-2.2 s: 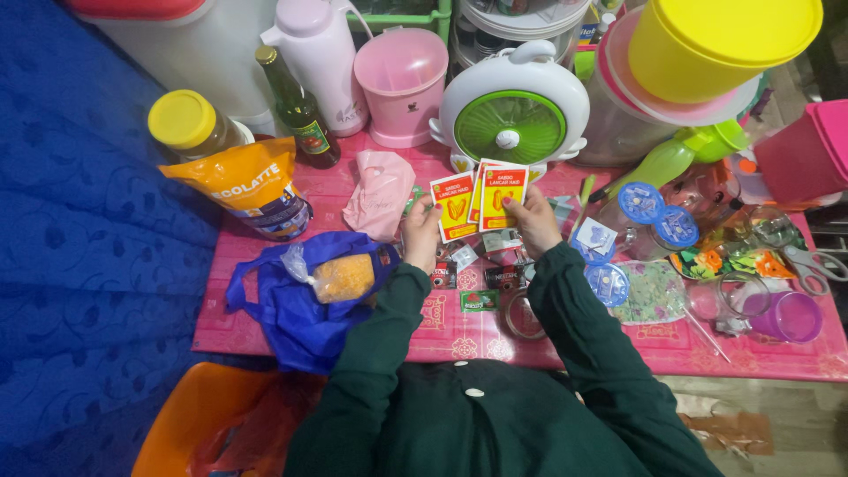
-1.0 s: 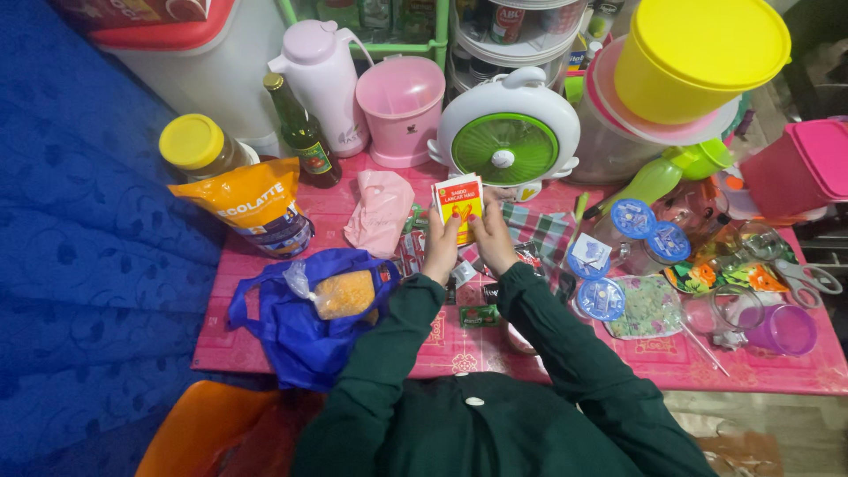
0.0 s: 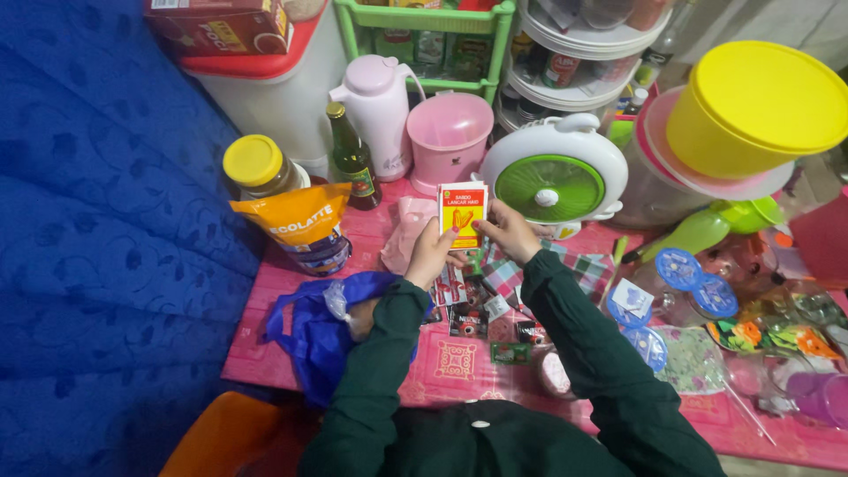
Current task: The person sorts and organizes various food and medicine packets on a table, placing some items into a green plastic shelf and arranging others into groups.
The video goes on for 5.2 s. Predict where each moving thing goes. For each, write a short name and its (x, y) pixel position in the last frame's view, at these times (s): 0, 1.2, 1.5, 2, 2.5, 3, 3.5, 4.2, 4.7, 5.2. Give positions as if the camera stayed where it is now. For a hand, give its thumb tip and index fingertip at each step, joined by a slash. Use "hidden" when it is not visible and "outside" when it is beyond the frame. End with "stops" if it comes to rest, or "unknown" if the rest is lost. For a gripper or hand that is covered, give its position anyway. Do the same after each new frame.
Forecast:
red and yellow herbal sachet: (462, 217) (453, 87) (449, 66) (460, 67) (458, 73) (464, 66) (463, 49) (463, 49) (463, 49) hidden
red and yellow herbal sachet: hidden (408, 192) (407, 186) (411, 175) (412, 173) (412, 171) (399, 154) (426, 163) (441, 143) (456, 71)
red and yellow herbal sachet: hidden (389, 192) (388, 186) (393, 178) (394, 176) (393, 174) (378, 155) (393, 167) (401, 170) (394, 169)
left hand: (455, 228)/(456, 226) (397, 206)/(408, 203) (396, 200)/(406, 193) (400, 190)/(412, 186) (401, 189)/(413, 183) (400, 185)/(411, 180) (390, 169)/(399, 164) (408, 188)/(409, 179) (402, 190)/(407, 181) (391, 186)/(395, 178)
right hand: (475, 223)/(474, 214) (470, 96)/(473, 80) (463, 72)/(469, 57) (464, 63)/(470, 60) (466, 80)/(471, 80) (461, 83)/(465, 86) (432, 82)/(433, 76) (448, 179)/(452, 180) (460, 161)/(466, 135) (463, 86)/(462, 71)

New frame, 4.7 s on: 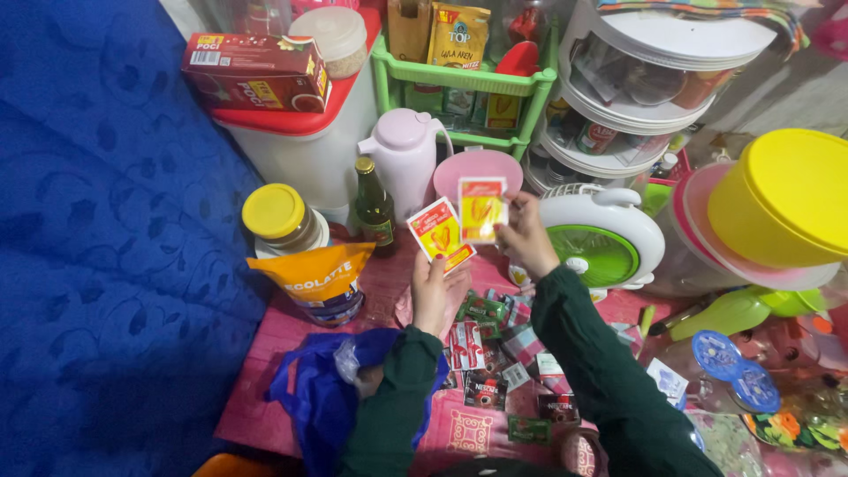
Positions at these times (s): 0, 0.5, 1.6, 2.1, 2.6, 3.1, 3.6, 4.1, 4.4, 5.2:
red and yellow herbal sachet: (482, 209) (491, 128) hidden (495, 122) (496, 120) (496, 109) (496, 109) (496, 109) (496, 109) hidden
red and yellow herbal sachet: (440, 236) (429, 230) (434, 227) (434, 227) (432, 225) (432, 216) (449, 237) (458, 238) (489, 174) (493, 121)
left hand: (441, 256)/(445, 247) (425, 248)/(429, 238) (428, 242)/(436, 235) (428, 242)/(437, 235) (426, 240)/(435, 232) (426, 233)/(431, 230) (441, 261)/(446, 258) (442, 265)/(444, 256) (436, 239)/(430, 216) (424, 159)/(409, 127)
right hand: (501, 229)/(509, 203) (497, 143)/(496, 128) (485, 121)/(487, 114) (491, 134)/(492, 132) (494, 135)/(496, 137) (464, 138)/(468, 137) (462, 235)/(455, 234) (479, 236)/(476, 233) (508, 174)/(518, 161) (499, 121)/(502, 120)

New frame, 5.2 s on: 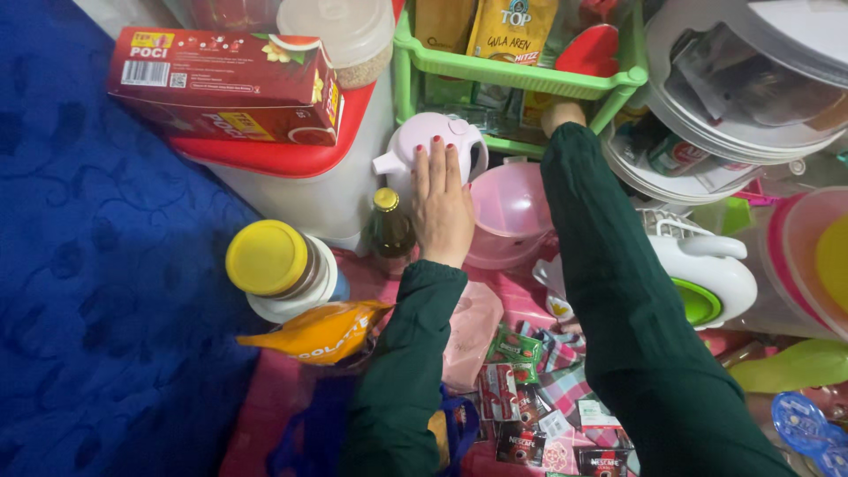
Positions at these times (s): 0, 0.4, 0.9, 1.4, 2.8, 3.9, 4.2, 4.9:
white packet with orange picture: (554, 424) (554, 424) (554, 424) (554, 424) (554, 424) (554, 424) (567, 418) (511, 380)
left hand: (467, 188)/(450, 145) (469, 190)/(450, 147) (470, 191)/(450, 146) (468, 192)/(449, 148) (540, 380)/(534, 340) (568, 441)/(570, 417) (575, 444)/(561, 412) (503, 373)/(505, 376)
right hand: (545, 109)/(548, 107) (541, 119)/(544, 117) (530, 130)/(533, 128) (533, 134)/(535, 133) (626, 382)/(614, 351) (612, 432)/(614, 407) (600, 434)/(609, 410) (576, 466)/(571, 436)

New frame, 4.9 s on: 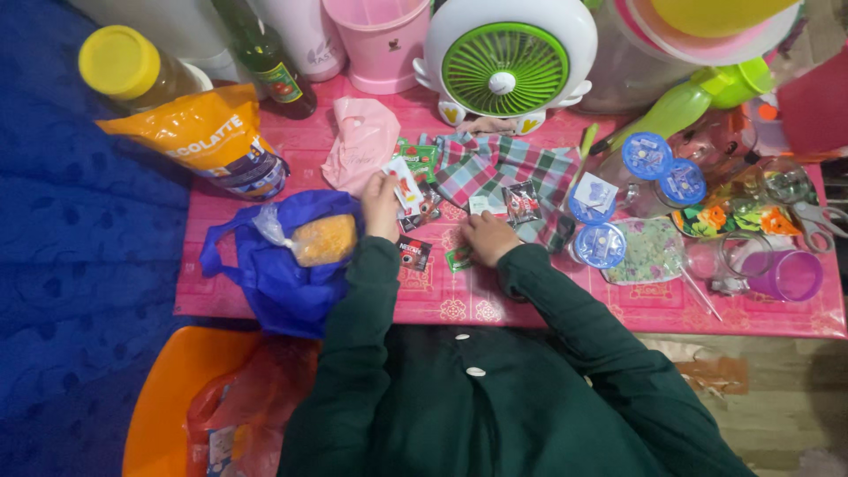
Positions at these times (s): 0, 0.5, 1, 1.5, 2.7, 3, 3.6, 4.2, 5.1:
small white medicine packet: (486, 203) (473, 192) (458, 179) (442, 166) outside outside hidden hidden hidden
white packet with orange picture: (404, 186) (406, 194) (444, 227) stops
plaid cloth: (507, 172) (507, 172) (505, 175) (480, 178) stops
left hand: (394, 177)/(396, 180) (405, 192)/(404, 187) (438, 220)/(439, 211) (432, 174)/(435, 175) outside outside outside (415, 175)/(407, 139) (369, 197)/(356, 172)
right hand: (471, 250)/(465, 227) (475, 216)/(478, 191) (479, 189)/(481, 184) (453, 165)/(451, 157) outside outside outside (448, 131)/(441, 131) (452, 203)/(452, 186)

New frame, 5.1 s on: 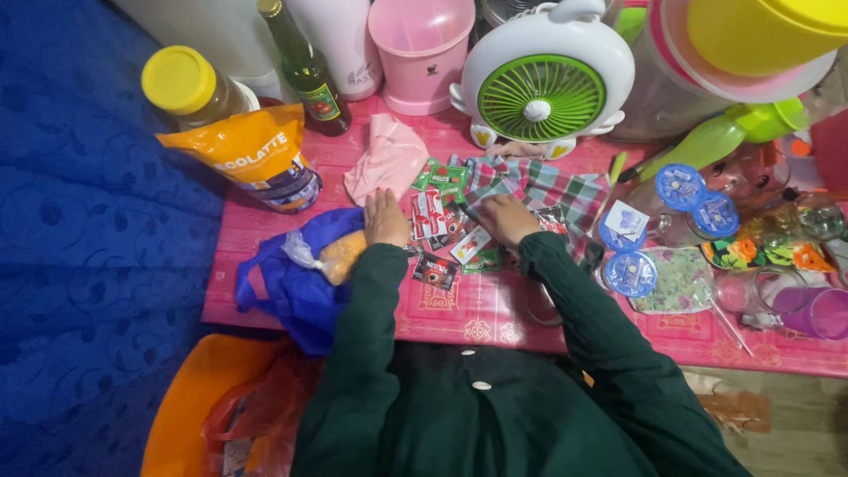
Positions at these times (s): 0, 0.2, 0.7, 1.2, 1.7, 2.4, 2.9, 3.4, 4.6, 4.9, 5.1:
red and white medicine strip: (428, 213) (428, 213) (436, 216) (460, 189) (472, 189) (464, 192) (437, 98) outside outside hidden hidden
left hand: (401, 213)/(389, 189) (410, 217)/(412, 206) (422, 222)/(416, 207) (460, 211)/(456, 196) (464, 207)/(468, 196) (452, 205)/(455, 190) (396, 121)/(380, 93) (355, 4)/outside (357, 1)/outside (343, 3)/outside (364, 20)/outside
right hand: (483, 224)/(482, 207) (463, 219)/(460, 196) (444, 216)/(453, 193) (483, 198)/(491, 189) (495, 196)/(506, 184) (479, 183)/(479, 183) (458, 101)/(457, 91) outside outside outside outside

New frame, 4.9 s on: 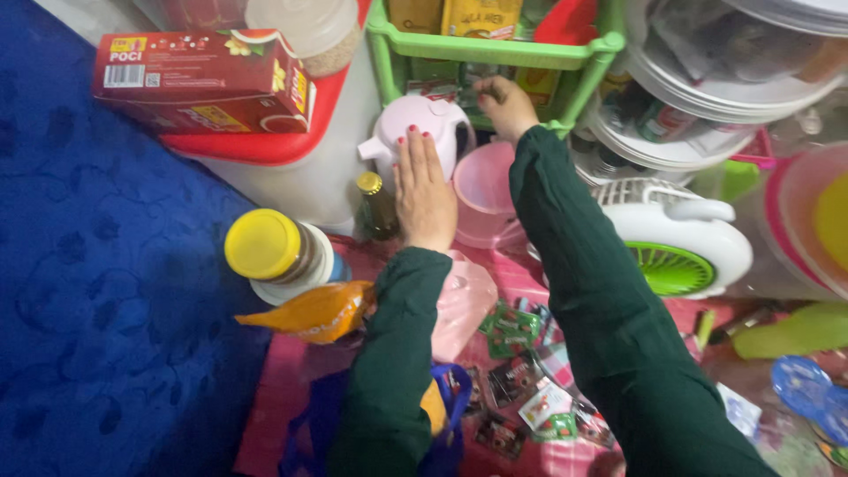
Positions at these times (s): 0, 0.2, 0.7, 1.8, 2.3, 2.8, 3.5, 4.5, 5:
white packet with orange picture: (545, 404) (545, 404) (545, 404) (554, 398) (532, 374) (491, 347) (547, 381) (526, 288) (514, 124)
small green packet: (556, 427) (556, 427) (556, 427) (556, 427) (556, 427) (550, 422) (569, 382) (499, 333) (474, 267)
left hand: (439, 173)/(424, 132) (460, 192)/(427, 143) (516, 343)/(509, 304) (547, 421)/(534, 398) (520, 383)/(518, 373) (481, 362)/(477, 355) (531, 373)/(532, 369) (493, 332)/(477, 308) (466, 266)/(466, 262)
right hand: (482, 98)/(477, 86) (500, 153)/(491, 134) (594, 333)/(587, 317) (635, 387)/(632, 360) (624, 377)/(629, 355) (561, 413)/(556, 393) (576, 382)/(569, 378) (540, 294)/(539, 289) (532, 125)/(530, 119)

